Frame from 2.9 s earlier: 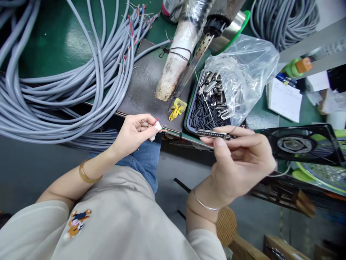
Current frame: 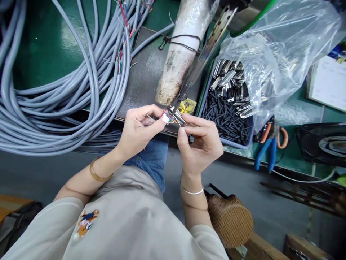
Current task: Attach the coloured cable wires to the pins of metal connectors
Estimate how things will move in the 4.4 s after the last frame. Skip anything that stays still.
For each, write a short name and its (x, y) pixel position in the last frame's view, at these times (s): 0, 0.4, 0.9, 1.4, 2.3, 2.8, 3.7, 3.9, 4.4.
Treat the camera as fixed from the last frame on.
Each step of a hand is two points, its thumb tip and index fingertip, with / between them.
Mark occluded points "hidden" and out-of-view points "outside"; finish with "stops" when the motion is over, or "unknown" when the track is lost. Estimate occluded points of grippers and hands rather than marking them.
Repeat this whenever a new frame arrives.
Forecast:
left hand: (171, 118)/(165, 126) (168, 120)/(164, 126) (168, 118)/(161, 125) (167, 121)/(163, 127) (166, 122)/(163, 127) (166, 119)/(164, 125) (165, 124)/(163, 129) (165, 123)/(161, 127) (166, 119)/(163, 124)
right hand: (180, 129)/(179, 131) (179, 130)/(179, 132) (178, 128)/(178, 130) (175, 130)/(175, 132) (178, 128)/(178, 130) (177, 124)/(178, 125) (176, 128)/(176, 129) (176, 127)/(177, 129) (174, 123)/(176, 124)

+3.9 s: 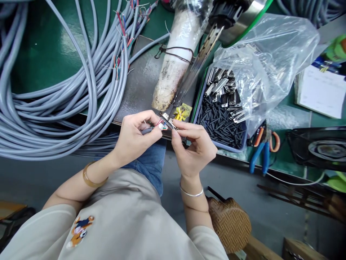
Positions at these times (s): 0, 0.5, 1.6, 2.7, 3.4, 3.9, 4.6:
left hand: (161, 128)/(158, 132) (162, 124)/(160, 129) (164, 135)/(153, 134) (161, 123)/(155, 126) stops
right hand: (172, 132)/(173, 134) (170, 128)/(172, 129) (169, 138)/(170, 141) (171, 131)/(171, 136) stops

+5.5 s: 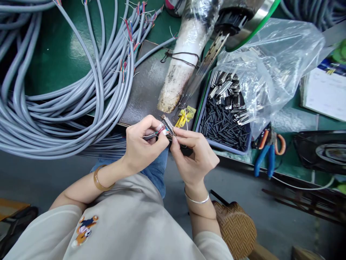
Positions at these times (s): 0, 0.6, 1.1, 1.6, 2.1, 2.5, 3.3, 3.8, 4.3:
grey cable with coloured wires: (158, 133) (161, 130) (163, 124) (161, 126) (161, 125) (163, 124) (163, 125) stops
metal multi-pin connector: (168, 126) (171, 124) (175, 121) (173, 123) (172, 121) (175, 121) (172, 120) (172, 122) (172, 123)
left hand: (164, 132)/(160, 136) (165, 129)/(161, 133) (170, 124)/(162, 126) (170, 127)/(163, 127) (171, 127)/(164, 126) (178, 125)/(164, 125) (175, 126)/(164, 126) (172, 125)/(163, 124) (172, 128)/(164, 128)
right hand: (172, 138)/(173, 142) (177, 137)/(178, 137) (178, 132)/(179, 133) (176, 134)/(177, 137) (176, 132)/(176, 133) (177, 131)/(178, 132) (175, 132)/(177, 133) (175, 133)/(177, 135) (175, 133)/(178, 136)

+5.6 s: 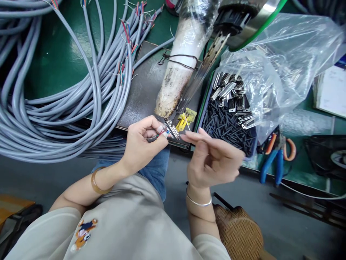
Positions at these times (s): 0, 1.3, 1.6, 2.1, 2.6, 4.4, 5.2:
grey cable with coloured wires: (159, 135) (161, 133) (161, 130) (162, 130) (162, 141) (163, 152) (155, 149)
metal multi-pin connector: (171, 129) (172, 129) (172, 127) (174, 126) (175, 138) (178, 149) (171, 146)
thin silver solder wire: (187, 123) hidden hidden hidden (199, 110) (219, 139) (189, 125)
left hand: (168, 136)/(161, 136) (173, 134)/(162, 135) (172, 132)/(162, 134) (172, 130)/(162, 134) (171, 143)/(163, 145) (165, 161)/(166, 160) (161, 153)/(153, 145)
right hand: (191, 142)/(201, 134) (174, 139)/(176, 146) (175, 137)/(176, 141) (176, 136)/(178, 142) (184, 139)/(185, 143) (215, 186)/(210, 174) (178, 157)/(180, 162)

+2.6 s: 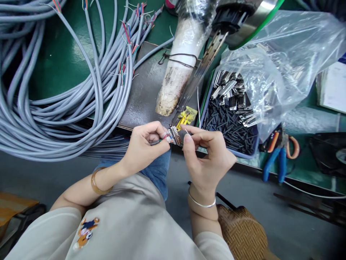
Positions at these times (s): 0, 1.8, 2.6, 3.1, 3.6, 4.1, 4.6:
grey cable with coloured wires: (163, 139) (164, 150) (156, 147) (157, 149) (158, 151) stops
metal multi-pin connector: (176, 136) (179, 146) (172, 144) (172, 148) (170, 150) (172, 144) (171, 143)
thin silver solder wire: (199, 108) (219, 136) (190, 123) (190, 122) (188, 122) (190, 127) (186, 127)
left hand: (172, 141)/(164, 143) (167, 159)/(167, 158) (162, 151)/(154, 143) (163, 152)/(154, 145) (163, 155)/(155, 148) (163, 157)/(157, 152) (166, 157)/(160, 152)
right hand: (184, 137)/(186, 141) (216, 183)/(211, 171) (179, 155)/(181, 160) (181, 148)/(185, 152) (174, 147)/(179, 154) (176, 154)/(178, 161) (176, 153)/(181, 158)

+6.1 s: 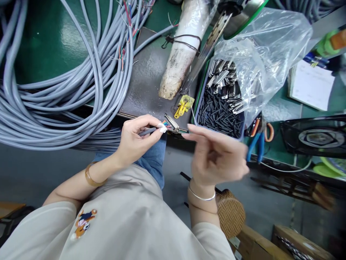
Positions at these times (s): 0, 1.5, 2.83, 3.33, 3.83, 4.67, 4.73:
grey cable with coloured wires: (159, 128) (164, 114) (166, 139) (179, 166) (164, 130) (165, 135) (164, 136)
metal multi-pin connector: (172, 123) (174, 109) (178, 141) (199, 174) (178, 132) (178, 133) hidden
thin silver solder wire: (192, 110) (190, 98) (222, 116) hidden hidden (191, 108) (189, 109)
small black heat-shrink sleeve: hidden hidden hidden hidden hidden (174, 131) (168, 135)
left hand: (167, 129)/(163, 130) (166, 116)/(167, 118) (167, 144)/(171, 144) (177, 174)/(174, 168) (170, 134)/(164, 132) (173, 145)/(171, 138) (172, 146)/(171, 135)
right hand: (190, 136)/(191, 125) (175, 120)/(177, 124) (199, 140)/(196, 144) (208, 105)/(213, 107) unknown

